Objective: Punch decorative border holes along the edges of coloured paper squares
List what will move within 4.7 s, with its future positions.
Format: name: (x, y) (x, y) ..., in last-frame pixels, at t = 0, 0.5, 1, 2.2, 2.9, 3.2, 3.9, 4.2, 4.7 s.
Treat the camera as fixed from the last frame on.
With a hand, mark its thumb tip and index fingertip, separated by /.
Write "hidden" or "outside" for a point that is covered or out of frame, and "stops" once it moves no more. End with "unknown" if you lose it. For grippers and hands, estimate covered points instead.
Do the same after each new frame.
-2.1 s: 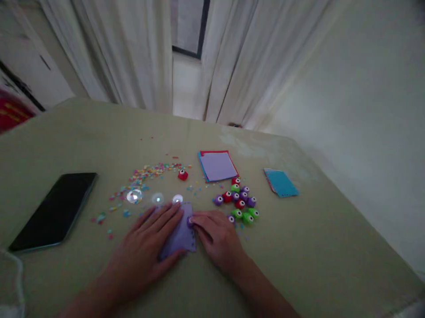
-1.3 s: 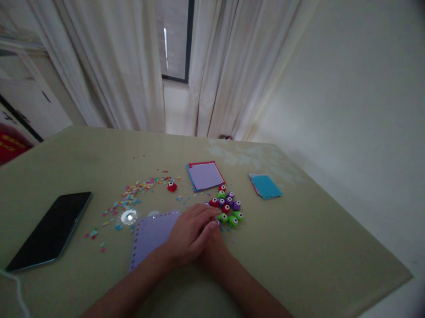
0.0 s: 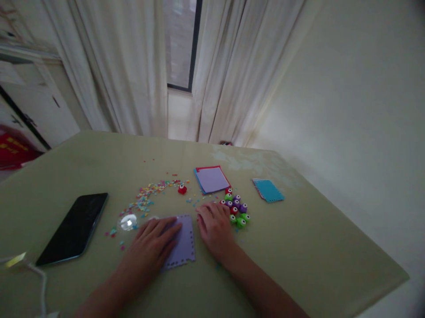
purple paper square with punched border: (177, 242) (166, 238) (172, 240) (174, 241) stops
red mini craft punch: (182, 189) (186, 208) (196, 230) (195, 231) (194, 231) (194, 231) (193, 235) (191, 237) (190, 229)
left hand: (173, 238)/(182, 225) (171, 248)/(174, 218) (176, 257)/(178, 225) (178, 261)/(181, 228) (178, 258)/(180, 228) (178, 257)/(179, 227) (181, 260)/(183, 228) stops
right hand: (200, 215)/(196, 211) (185, 210)/(181, 205) (197, 234)/(190, 224) (194, 237)/(190, 228) (194, 235)/(190, 226) (194, 237)/(189, 227) (192, 241)/(188, 230) (191, 243)/(185, 230) (191, 233)/(187, 228)

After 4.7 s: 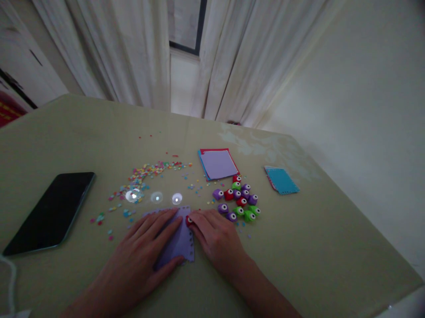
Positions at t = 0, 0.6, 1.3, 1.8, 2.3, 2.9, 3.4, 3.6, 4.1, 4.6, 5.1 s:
purple paper square with punched border: (174, 237) (173, 237) (172, 246) (170, 249) (169, 248) (196, 261) (218, 265) (191, 247) (209, 308) outside outside
red mini craft punch: (190, 221) (189, 222) (142, 188) stops
green mini craft punch: (250, 216) (250, 216) (250, 216) (250, 216) (250, 216) (250, 216) (250, 216) (250, 216) (250, 216) (250, 222) (205, 222)
left hand: (179, 254)/(184, 218) (180, 253)/(183, 218) (180, 250)/(184, 218) (180, 250)/(184, 218) (177, 246)/(176, 211) (181, 241)/(183, 219) (193, 220)/(176, 186) (179, 212)/(165, 188) (194, 250)/(202, 224) (256, 231)/(246, 191) (204, 213)/(201, 188)
right hand: (192, 226)/(186, 220) (195, 226)/(185, 220) (197, 192)/(207, 221) (189, 198)/(198, 219) (216, 212)/(207, 205) (195, 249)/(201, 221) (213, 238)/(220, 207) (211, 235)/(214, 208) (253, 189)/(251, 180) (252, 181)/(235, 181) (201, 175)/(192, 183)

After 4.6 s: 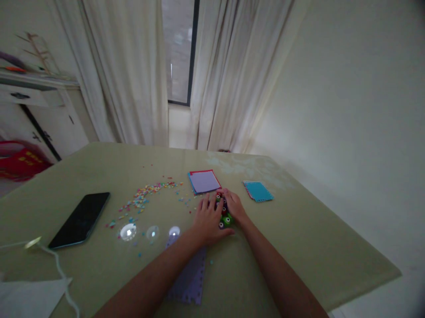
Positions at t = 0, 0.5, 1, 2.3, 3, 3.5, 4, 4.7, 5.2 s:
purple paper square with punched border: (189, 277) (189, 277) (189, 277) (193, 223) (190, 228) (190, 227) (187, 225) (186, 223) (185, 222)
green mini craft punch: hidden hidden hidden (210, 222) (206, 223) (205, 224) (206, 225) (207, 224) (205, 229)
green mini craft punch: (227, 221) (190, 221) (173, 203) stops
left hand: (234, 230)/(225, 198) (192, 220)/(190, 199) (174, 222)/(176, 207) (183, 245)/(188, 218) (185, 251)/(190, 227) (184, 236)/(189, 231) (183, 228)/(181, 217) (179, 223)/(176, 217) (178, 223)/(177, 218)
right hand: (224, 187)/(216, 192) (188, 187)/(183, 196) (187, 179)/(179, 181) (209, 222)/(206, 216) (205, 225)/(207, 220) (206, 227)/(204, 221) (205, 226)/(206, 220) (205, 227)/(207, 220) (205, 232)/(204, 223)

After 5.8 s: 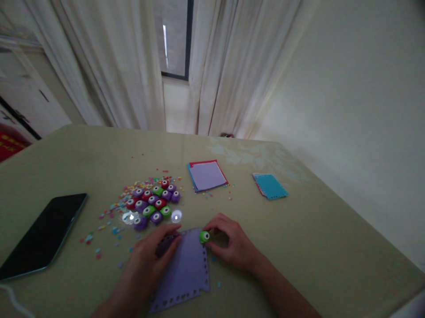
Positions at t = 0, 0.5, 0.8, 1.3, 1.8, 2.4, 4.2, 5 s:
purple paper square with punched border: (181, 269) (184, 265) (185, 263) (184, 262) (185, 262) (186, 259) (176, 254) (181, 262)
green mini craft punch: (205, 237) (203, 235) (203, 236) (203, 235) (203, 235) (204, 234) hidden (224, 207)
left hand: (179, 236)/(179, 227) (186, 263)/(192, 241) (186, 263)/(192, 240) (187, 262)/(194, 238) (188, 260)/(193, 236) (189, 256)/(193, 235) (247, 231)/(245, 216) (184, 250)/(183, 231)

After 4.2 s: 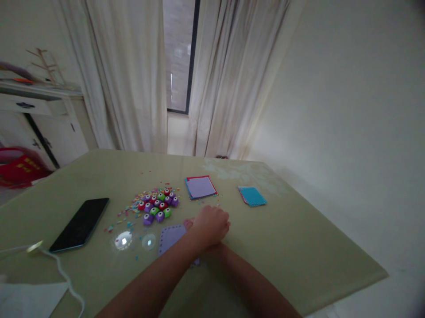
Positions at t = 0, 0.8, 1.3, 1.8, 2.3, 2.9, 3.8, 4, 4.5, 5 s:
purple paper square with punched border: (174, 242) (177, 252) (179, 257) (177, 248) (176, 261) (174, 261) (176, 258) stops
green mini craft punch: (167, 213) (167, 213) (173, 214) (197, 221) (196, 227) (192, 225) stops
left hand: (228, 224)/(227, 214) (180, 242)/(180, 229) (186, 274)/(192, 239) (178, 258)/(182, 227) (177, 253)/(180, 229) (173, 238)/(175, 221) (177, 232)/(178, 225) stops

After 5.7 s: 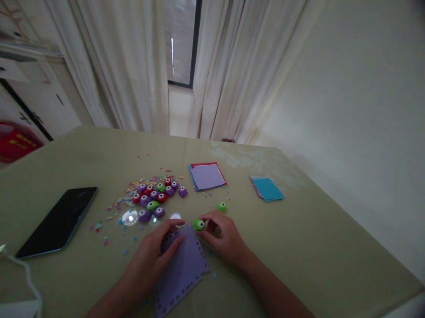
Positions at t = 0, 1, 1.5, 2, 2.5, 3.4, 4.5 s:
left hand: (182, 234)/(184, 223) (184, 233)/(188, 225) (185, 232)/(189, 224) (185, 236)/(190, 229) (184, 231)/(190, 225) (186, 261)/(191, 233) (186, 260)/(190, 236)

